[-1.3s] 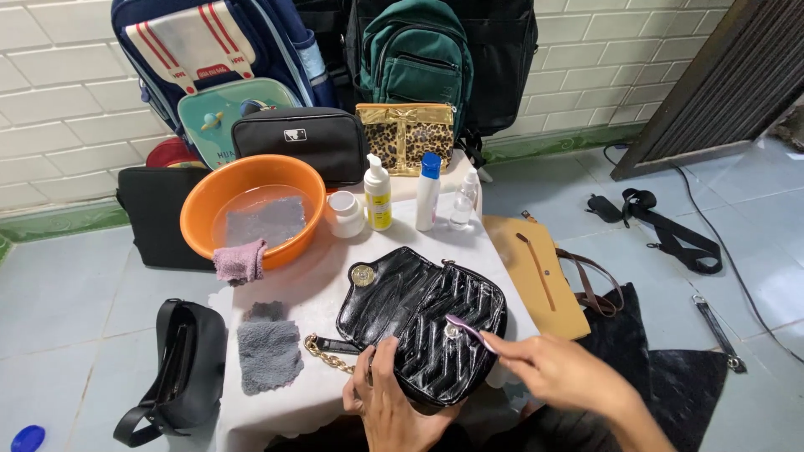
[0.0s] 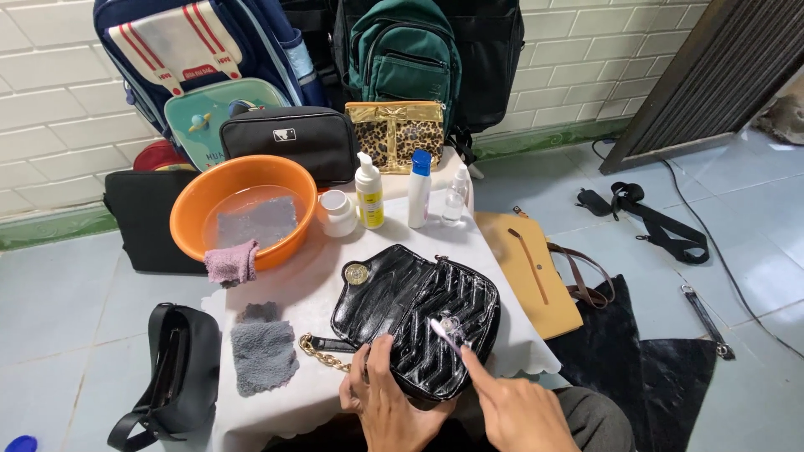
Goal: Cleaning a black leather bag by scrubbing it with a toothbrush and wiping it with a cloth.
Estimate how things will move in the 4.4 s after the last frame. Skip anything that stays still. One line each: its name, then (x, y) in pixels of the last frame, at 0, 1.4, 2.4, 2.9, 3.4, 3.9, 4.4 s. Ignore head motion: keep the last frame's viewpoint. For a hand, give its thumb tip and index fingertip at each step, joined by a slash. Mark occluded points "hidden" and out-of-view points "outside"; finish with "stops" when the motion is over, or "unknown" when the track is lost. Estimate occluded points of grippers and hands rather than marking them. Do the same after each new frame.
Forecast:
purple toothbrush: (457, 348) (482, 341) (482, 331) (451, 383) (497, 328) (439, 352) (403, 355)
left hand: (458, 384)/(389, 338) (460, 384)/(387, 339) (451, 378)/(376, 335) (437, 383)/(367, 334) (445, 376)/(365, 335) (443, 380)/(364, 337) (418, 389)/(371, 339)
right hand: (490, 395)/(471, 349) (529, 380)/(495, 345) (515, 363)/(489, 333) (487, 416)/(461, 382) (527, 375)/(510, 336) (465, 380)/(445, 360) (441, 395)/(419, 355)

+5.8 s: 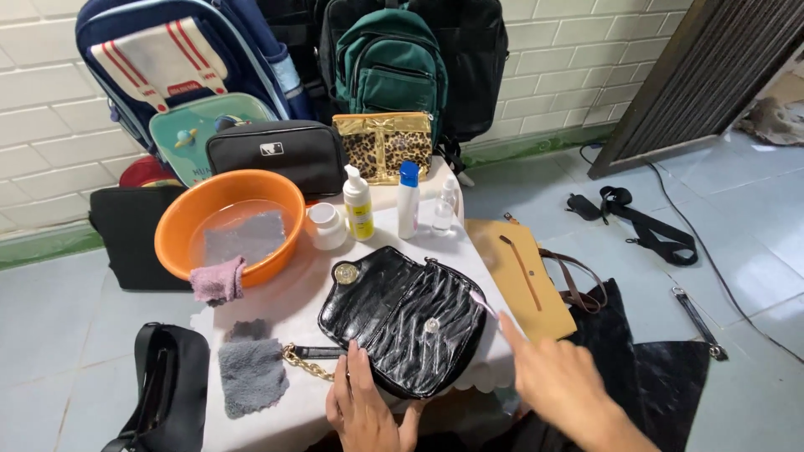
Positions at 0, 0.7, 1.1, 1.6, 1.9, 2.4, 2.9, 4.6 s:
purple toothbrush: (498, 315) (428, 313) (418, 320) (421, 322) (432, 312) (413, 360) (424, 385) (437, 317)
right hand: (529, 361)/(511, 311) (460, 350)/(431, 299) (445, 337)/(433, 335) (457, 369)/(434, 329) (459, 353)/(446, 309) (447, 388)/(419, 369) (473, 411)/(435, 392) (471, 353)/(449, 329)

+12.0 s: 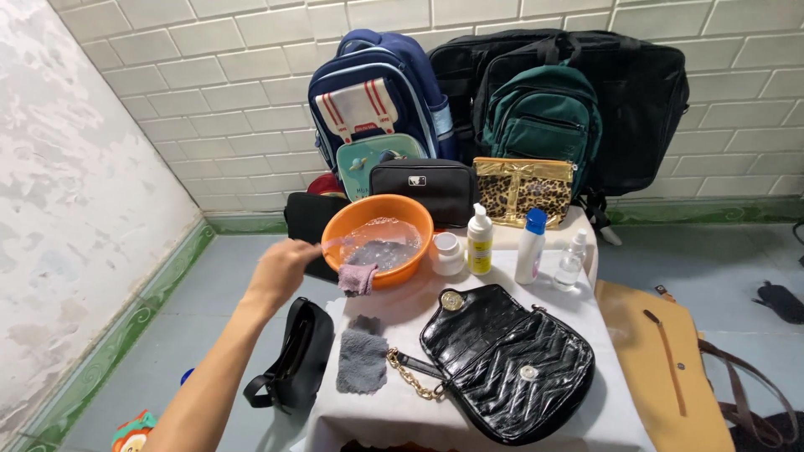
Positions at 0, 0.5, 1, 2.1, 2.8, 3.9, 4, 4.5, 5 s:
purple toothbrush: (329, 246) (325, 261) (528, 434) (594, 371) stops
grey cloth with pink underside: (362, 360) (362, 360) (362, 360) (353, 359) (544, 451) (493, 391) (494, 395) (520, 416) (614, 359)
left hand: (301, 248)/(320, 244) (343, 295)/(335, 283) outside (340, 365)/(347, 364) (485, 449)/(475, 389) (502, 428)/(448, 371) (500, 428)/(446, 371) (530, 437)/(445, 369) (540, 444)/(451, 367)

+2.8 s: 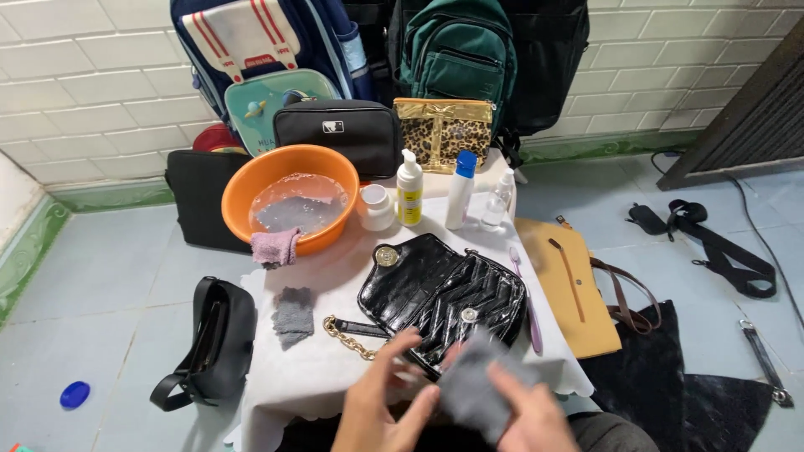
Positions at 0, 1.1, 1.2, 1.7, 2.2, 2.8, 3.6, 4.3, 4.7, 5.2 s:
black quilted leather bag with gold chain: (442, 301) (440, 297) (440, 297) (442, 303) (442, 305) (445, 298) (420, 300) (415, 297) (417, 298) (419, 302)
grey cloth with pink underside: (481, 383) (433, 339) (434, 342) (461, 358) (541, 288) (467, 363) (437, 297) (436, 312) (432, 309) (431, 300)
left hand: (429, 396)/(415, 340) (439, 369)/(383, 326) (438, 369)/(381, 326) (466, 372)/(380, 325) (475, 376)/(386, 321) (456, 367)/(394, 323) (448, 370)/(372, 326) (447, 373)/(374, 331) (449, 372)/(377, 332) (454, 370)/(378, 333)
right hand: (500, 373)/(487, 356) (427, 375)/(409, 339) (433, 382)/(418, 359) (481, 385)/(456, 370) (570, 264)/(546, 276) (457, 393)/(443, 360) (455, 302)/(442, 293) (455, 309)/(447, 303) (444, 309)/(452, 300) (444, 297)/(451, 295)

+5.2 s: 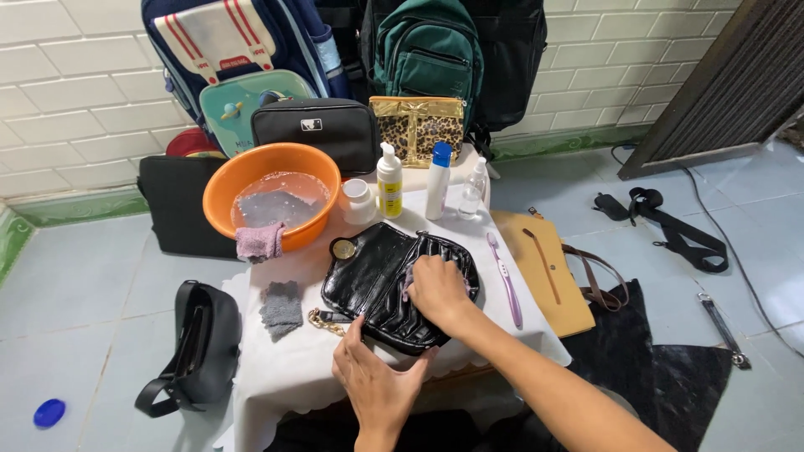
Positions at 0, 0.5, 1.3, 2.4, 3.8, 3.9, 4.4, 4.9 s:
grey cloth with pink underside: (410, 284) (435, 243) (435, 299) (464, 258) (345, 296) (359, 278) (348, 282) (379, 248)
left hand: (435, 350)/(360, 318) (434, 352)/(362, 318) (436, 352)/(364, 319) (429, 355)/(362, 316) (408, 364)/(355, 324) (406, 364)/(354, 323) (404, 369)/(356, 321) (406, 371)/(354, 321)
right hand: (423, 282)/(430, 280) (458, 252)/(455, 232) (466, 301)/(432, 281) (483, 265)/(458, 256) (365, 313)/(347, 304) (371, 291)/(363, 286) (358, 281)/(342, 267) (388, 279)/(370, 276)

